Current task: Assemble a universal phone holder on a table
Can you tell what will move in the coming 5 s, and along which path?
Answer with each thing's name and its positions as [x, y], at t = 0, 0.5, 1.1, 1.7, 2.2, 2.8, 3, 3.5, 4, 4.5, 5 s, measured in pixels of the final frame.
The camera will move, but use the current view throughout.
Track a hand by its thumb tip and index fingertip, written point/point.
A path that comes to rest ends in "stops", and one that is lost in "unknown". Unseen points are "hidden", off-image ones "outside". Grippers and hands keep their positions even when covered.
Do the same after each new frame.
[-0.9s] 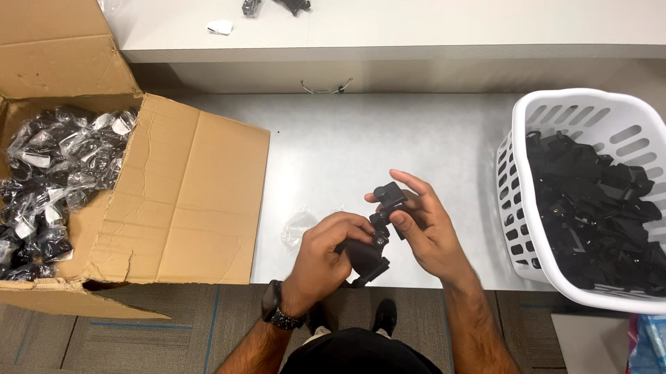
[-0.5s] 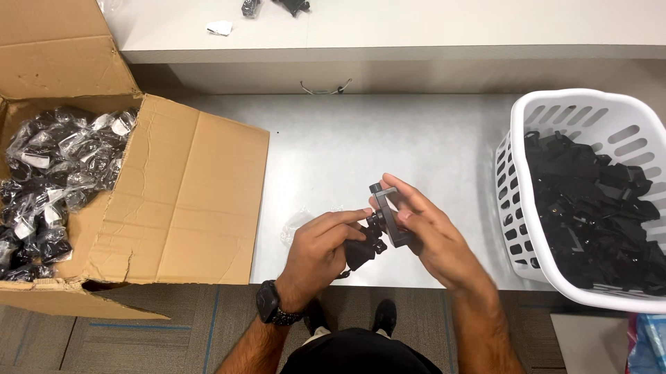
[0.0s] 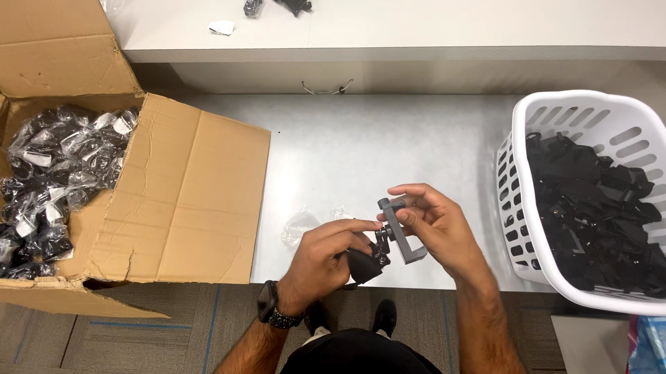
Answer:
black phone holder clamp: [402, 230] [398, 216] [393, 215] [395, 225] [396, 222] [395, 232] [395, 222] [395, 218] [397, 221] [394, 217] [392, 224]
black mount base with strap: [365, 260] [362, 254] [360, 252] [359, 253] [359, 252] [358, 255] [358, 252] [361, 252] [367, 250] [362, 245] [354, 232]
left hand: [366, 247]/[367, 255] [363, 239]/[365, 249] [362, 240]/[365, 248] [359, 238]/[364, 250] [358, 240]/[364, 250] [357, 239]/[362, 250] [355, 236]/[361, 247] [358, 238]/[364, 249] [360, 238]/[368, 250] [360, 236]/[368, 238] [373, 230]/[370, 222]
right hand: [396, 212]/[390, 191] [396, 213]/[378, 211] [387, 230]/[383, 213] [389, 288]/[373, 201] [381, 247]/[383, 234] [398, 216]/[389, 196] [392, 218]/[382, 224] [396, 226]/[393, 252] [388, 223]/[391, 190] [378, 233]/[382, 192] [382, 244]/[376, 205]

